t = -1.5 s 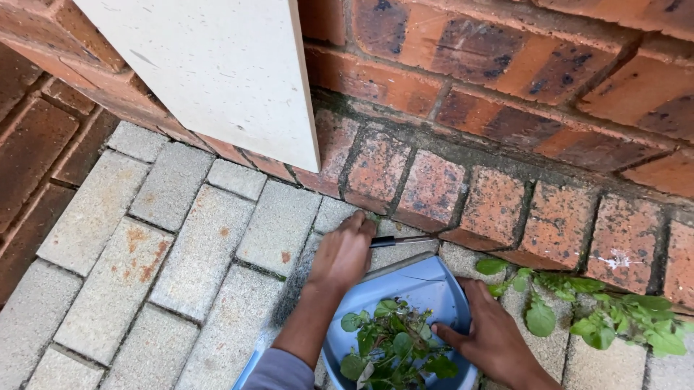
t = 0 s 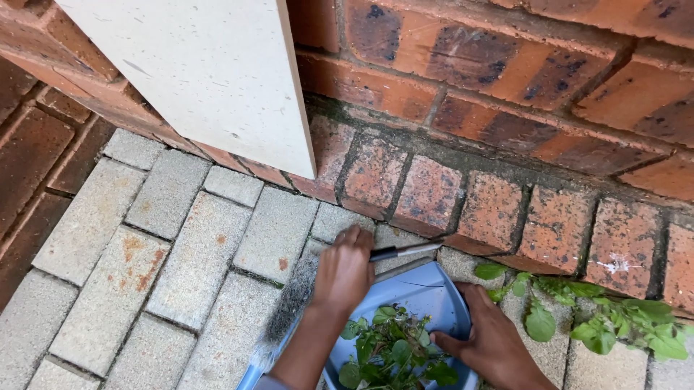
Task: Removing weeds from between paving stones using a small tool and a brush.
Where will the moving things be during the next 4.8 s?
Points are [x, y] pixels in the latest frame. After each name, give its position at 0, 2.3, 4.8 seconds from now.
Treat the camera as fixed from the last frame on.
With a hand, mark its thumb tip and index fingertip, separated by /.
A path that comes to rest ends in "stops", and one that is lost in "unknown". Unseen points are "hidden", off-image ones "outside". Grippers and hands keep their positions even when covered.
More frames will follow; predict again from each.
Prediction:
blue plastic dustpan: [401, 330] outside outside
blue hand brush: [279, 330] [238, 360] outside
black-handled metal weeding tool: [390, 252] outside outside
pile of pulled weeds: [394, 350] outside outside
left hand: [356, 248]/[362, 240] outside outside
right hand: [435, 339]/[450, 288] outside outside

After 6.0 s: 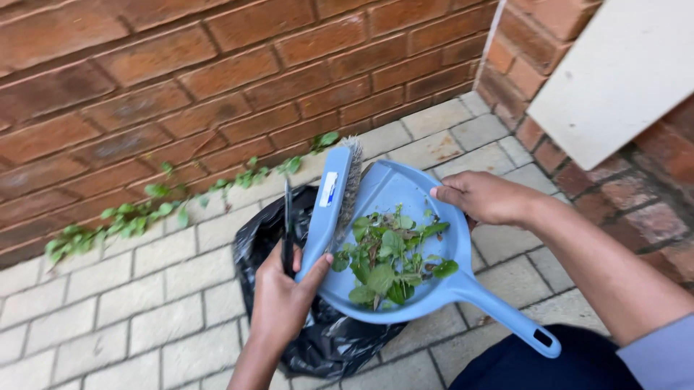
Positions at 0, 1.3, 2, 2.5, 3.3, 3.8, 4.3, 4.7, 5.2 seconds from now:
blue plastic dustpan: [399, 244] [353, 259] [343, 266] [336, 258] [344, 252] [347, 257] [348, 267] [344, 257] [401, 180]
blue hand brush: [327, 217] [286, 291] [269, 284] [273, 276] [286, 281] [286, 287] [304, 276] [267, 261] [330, 189]
black-handled metal weeding tool: [288, 230] [267, 287] [263, 278] [262, 282] [269, 289] [276, 299] [292, 293] [256, 266] [307, 202]
pile of pulled weeds: [388, 256] [341, 263] [293, 270] [288, 290] [274, 274] stops
left hand: [328, 259]/[297, 275] [295, 305]/[277, 314] [280, 301]/[269, 305] [285, 310]/[277, 298] [291, 314]/[289, 301] [292, 322]/[292, 308] [305, 303]/[283, 284] [281, 280]/[267, 290] [336, 227]/[317, 233]
right hand: [437, 194]/[451, 219] [377, 220]/[386, 228] [352, 217]/[358, 221] [341, 224]/[348, 228] [357, 214]/[357, 218] [359, 221]/[360, 224] [349, 224]/[361, 238] [350, 213]/[366, 226] [431, 144]/[447, 154]

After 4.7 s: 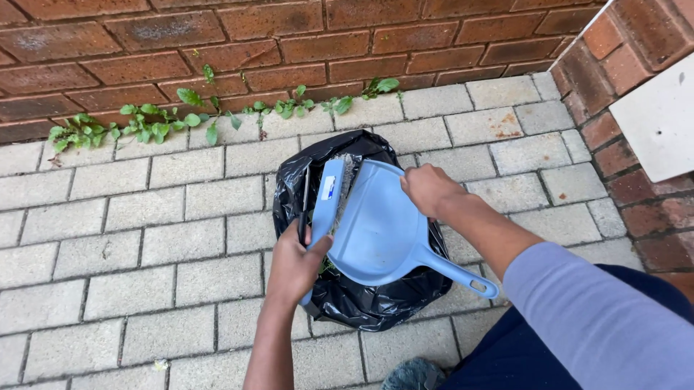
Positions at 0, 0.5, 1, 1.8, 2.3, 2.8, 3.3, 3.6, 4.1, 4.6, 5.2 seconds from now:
blue plastic dustpan: [380, 224] [464, 157] [606, 183] [601, 271] [584, 303] [578, 336] stops
blue hand brush: [326, 211] [415, 147] [609, 159] [612, 276] [594, 304] [606, 330] stops
black-handled metal weeding tool: [304, 214] [377, 158] [563, 145] [578, 279] [567, 292] [619, 280] [605, 258] [625, 277] [636, 287] [639, 290] [642, 302]
left hand: [327, 235]/[312, 242] [401, 191]/[381, 193] [559, 189]/[542, 178] [564, 272]/[565, 269] [554, 282]/[563, 277] [624, 285]/[604, 284] [599, 258]/[593, 261] [618, 275]/[609, 279] [627, 289]/[619, 291] [621, 293]/[619, 296] [641, 301]/[626, 308]
right hand: [404, 180]/[415, 198] [521, 122]/[532, 137] outside/[690, 196] [678, 303]/[657, 321] [645, 347]/[619, 348] [642, 382]/outside [644, 360]/outside [644, 361]/outside [644, 360]/outside [646, 358]/outside [662, 355]/outside

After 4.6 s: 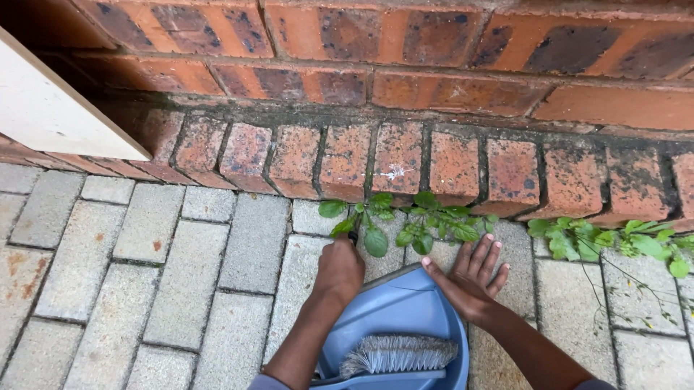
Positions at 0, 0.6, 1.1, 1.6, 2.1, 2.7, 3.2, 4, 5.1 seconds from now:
black-handled metal weeding tool: [354, 234] [367, 242] [358, 239] [366, 235] [353, 234] [358, 239] [359, 238] [356, 239] [353, 253]
small leafy weed: [357, 218] [359, 222] [357, 220] [358, 218] [350, 214] [349, 214] [346, 214] [346, 217] [341, 213]
left hand: [351, 260]/[355, 258] [365, 249]/[370, 256] [359, 251]/[361, 259] [369, 245]/[373, 251] [355, 243]/[366, 253] [358, 246]/[371, 252] [356, 245]/[369, 253] [353, 243]/[366, 255] [354, 261]/[354, 273]

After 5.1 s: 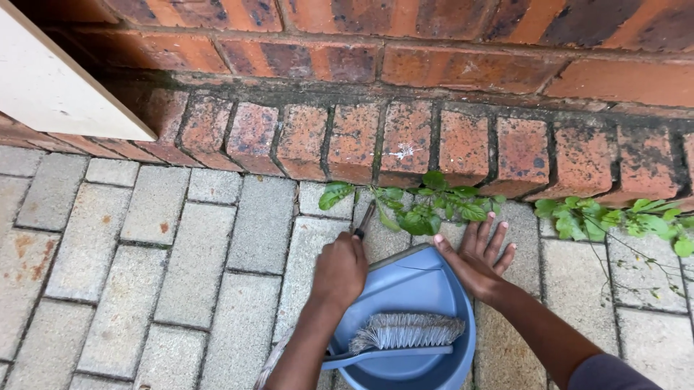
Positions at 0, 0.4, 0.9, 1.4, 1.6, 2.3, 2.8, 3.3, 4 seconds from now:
black-handled metal weeding tool: [359, 232] [313, 240] stops
small leafy weed: [347, 195] [347, 195] [347, 195] [345, 188] [342, 189] [343, 194] [368, 209] [388, 214] [374, 212]
left hand: [359, 241]/[359, 253] [301, 251]/[303, 238] [343, 203]/[319, 184] [343, 198]/[338, 200] [334, 200]/[332, 197] [348, 200]/[345, 198] [380, 216]/[366, 210] [380, 200]/[368, 203] [374, 203]/[360, 198]

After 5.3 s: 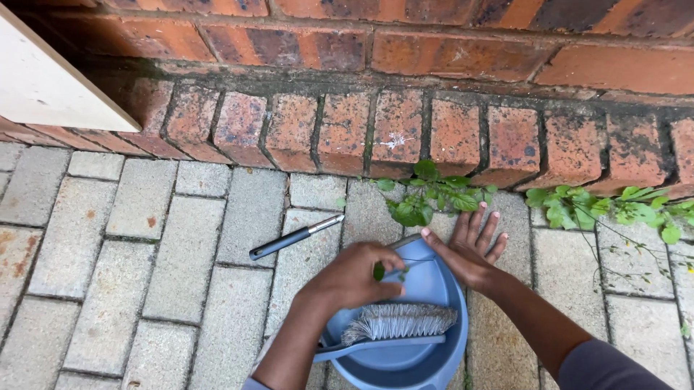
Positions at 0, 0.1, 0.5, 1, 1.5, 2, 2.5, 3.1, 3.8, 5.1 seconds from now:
blue hand brush: [381, 331] [381, 331] [381, 331] [392, 339] [359, 319] [245, 257] [259, 273] stops
small leafy weed: [380, 271] [355, 298] [363, 310] stops
left hand: [393, 287]/[396, 271] [389, 271]/[393, 256] [372, 285]/[387, 291] [380, 359]/[376, 308] [350, 342]/[353, 307] [248, 281]/[225, 250] [362, 213]/[383, 198] [354, 196]/[351, 192] [353, 188]/[354, 190] [367, 214]/[370, 216]

